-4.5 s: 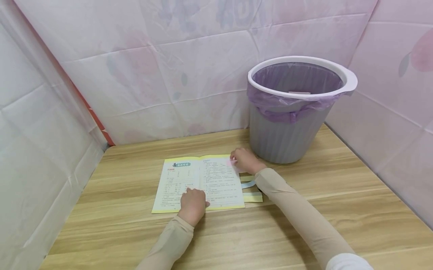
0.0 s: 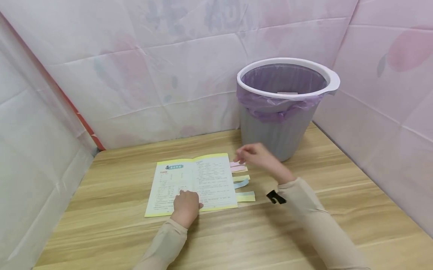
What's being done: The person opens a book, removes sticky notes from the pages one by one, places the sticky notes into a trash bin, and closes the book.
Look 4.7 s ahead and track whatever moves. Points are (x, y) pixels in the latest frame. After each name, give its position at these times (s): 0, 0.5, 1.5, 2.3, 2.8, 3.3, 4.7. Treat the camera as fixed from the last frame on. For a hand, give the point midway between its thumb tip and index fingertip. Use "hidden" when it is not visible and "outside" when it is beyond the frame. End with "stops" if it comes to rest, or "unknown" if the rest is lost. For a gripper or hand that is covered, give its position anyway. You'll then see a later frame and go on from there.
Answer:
pale green square sticky note: hidden hidden hidden (213, 189) (213, 189) (211, 189) (212, 178)
left hand: (203, 207) (203, 207) (215, 204) (215, 196) (199, 197) (200, 204) (200, 205)
right hand: (245, 154) (237, 164) (231, 178) (228, 188) (233, 200) (227, 196) (230, 181)

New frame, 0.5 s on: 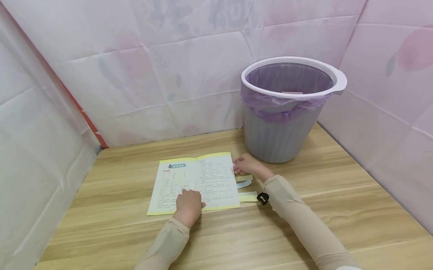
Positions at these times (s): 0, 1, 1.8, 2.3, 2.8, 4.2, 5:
pale green square sticky note: hidden hidden (216, 189) (216, 189) (214, 189) (215, 178) (222, 169)
left hand: (206, 207) (218, 204) (218, 196) (201, 197) (202, 203) stops
right hand: (240, 164) (234, 178) (231, 188) (236, 200) (229, 196) (233, 181) (238, 171)

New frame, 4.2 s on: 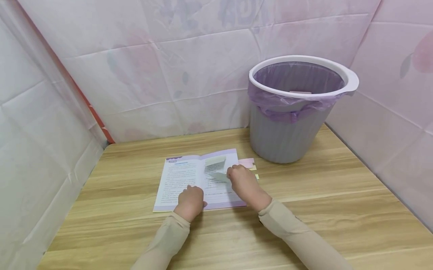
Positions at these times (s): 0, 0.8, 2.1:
pale green square sticky note: (221, 177) (228, 169) (303, 80)
right hand: (238, 180) (243, 171) (334, 73)

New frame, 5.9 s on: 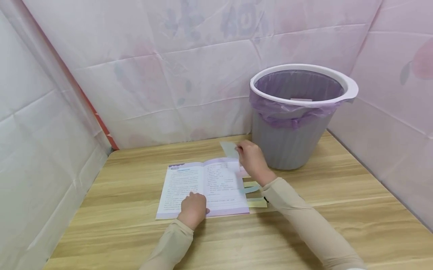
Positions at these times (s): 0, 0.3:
pale green square sticky note: (230, 149) (245, 118)
right hand: (244, 148) (266, 119)

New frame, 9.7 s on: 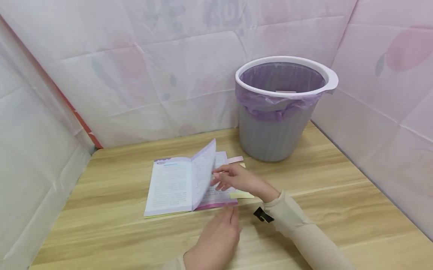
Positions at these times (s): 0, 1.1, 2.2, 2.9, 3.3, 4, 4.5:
pale green square sticky note: hidden (204, 181) (199, 179) (203, 171) (206, 168) (214, 156) (263, 93)
right hand: (219, 179) (228, 200) (211, 184) (219, 171) (223, 169) (230, 158) (289, 99)

